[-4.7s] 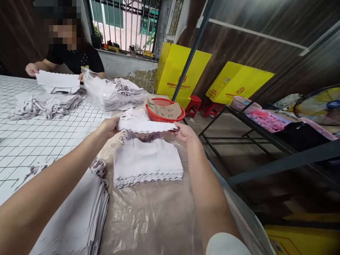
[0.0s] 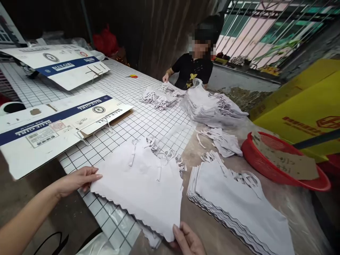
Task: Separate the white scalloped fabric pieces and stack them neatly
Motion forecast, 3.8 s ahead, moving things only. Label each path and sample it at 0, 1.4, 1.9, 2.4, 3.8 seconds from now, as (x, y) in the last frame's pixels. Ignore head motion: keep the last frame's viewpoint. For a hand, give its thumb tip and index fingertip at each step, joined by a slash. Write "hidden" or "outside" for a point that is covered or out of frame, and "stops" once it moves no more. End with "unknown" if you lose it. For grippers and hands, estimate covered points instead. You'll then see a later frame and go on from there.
white scalloped fabric piece: (142, 183) (138, 179) (170, 221) (269, 137) (238, 201)
right hand: (173, 224)/(169, 234) (166, 228)/(168, 238) outside outside (289, 252)/outside

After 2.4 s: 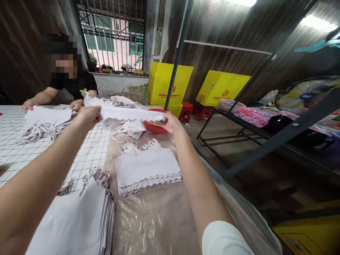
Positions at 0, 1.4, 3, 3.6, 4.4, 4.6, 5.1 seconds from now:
white scalloped fabric piece: (130, 115) (147, 162) stops
white scalloped fabric piece: (74, 220) (74, 220) (35, 251) (33, 252) (60, 181) (115, 128) (139, 140)
left hand: (104, 110)/(99, 110) (99, 173)/(95, 173) outside unknown
right hand: (161, 116)/(160, 115) (171, 166)/(177, 169) unknown

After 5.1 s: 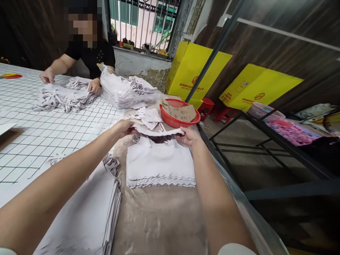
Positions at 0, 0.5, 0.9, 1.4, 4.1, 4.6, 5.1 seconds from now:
white scalloped fabric piece: (157, 132) (161, 155) (159, 160) stops
white scalloped fabric piece: (82, 212) (82, 212) (82, 212) (82, 212) (34, 231) outside (150, 103)
left hand: (134, 124)/(137, 123) (134, 162)/(133, 165) (137, 172)/(128, 178) (7, 199)/outside unknown
right hand: (179, 128)/(178, 127) (190, 161)/(193, 166) (190, 166)/(194, 172) (116, 213)/(122, 217) outside (142, 244)/(140, 251) (186, 104)/(184, 105)

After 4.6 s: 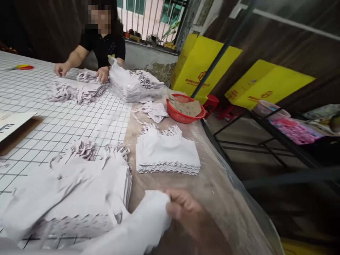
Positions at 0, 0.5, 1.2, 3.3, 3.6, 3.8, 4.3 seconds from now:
white scalloped fabric piece: (109, 241) (160, 97) (171, 136) (170, 149) stops
white scalloped fabric piece: (72, 190) (72, 190) (72, 190) (66, 195) (69, 196) (72, 202) (66, 205)
right hand: (165, 202)/(160, 211) (195, 99)/(194, 99) (202, 137)/(200, 137) (129, 204)/(134, 208) (129, 205)/(136, 212) unknown

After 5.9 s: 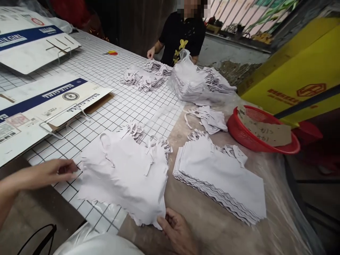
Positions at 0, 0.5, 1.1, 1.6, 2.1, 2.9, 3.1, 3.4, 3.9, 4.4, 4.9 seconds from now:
white scalloped fabric piece: (125, 177) (127, 176) (135, 188) (135, 185) (131, 180) (131, 182) (131, 182) (131, 180) (130, 176) (133, 171) (127, 157)
left hand: (78, 171)/(75, 173) (103, 169)/(95, 170) (158, 161)/(149, 156) (164, 137)/(164, 137) (145, 136)/(152, 134) (151, 138)/(155, 137) (156, 142)/(161, 141) (175, 143)/(176, 138) (89, 185)/(78, 184) (91, 127)/(84, 133) (97, 135)/(89, 135)
right hand: (158, 213)/(158, 222) (155, 216)/(156, 221) (155, 218)/(155, 225) (157, 218)/(157, 225) (156, 218)/(159, 226) (157, 216)/(160, 226) (157, 217)/(159, 226) (157, 215)/(160, 226) (154, 208)/(160, 216) (195, 173)/(195, 178) (160, 175)/(163, 177)

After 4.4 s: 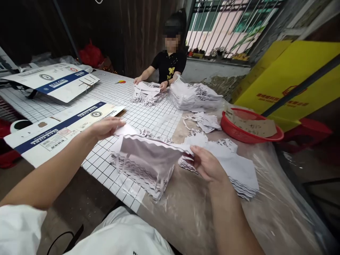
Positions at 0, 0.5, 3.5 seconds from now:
white scalloped fabric piece: (151, 147) (145, 145) (144, 156)
left hand: (127, 124)/(124, 127) (126, 132)/(119, 134) (130, 123)/(128, 126)
right hand: (188, 144)/(190, 150) (169, 154)/(171, 159) (165, 180)/(169, 190)

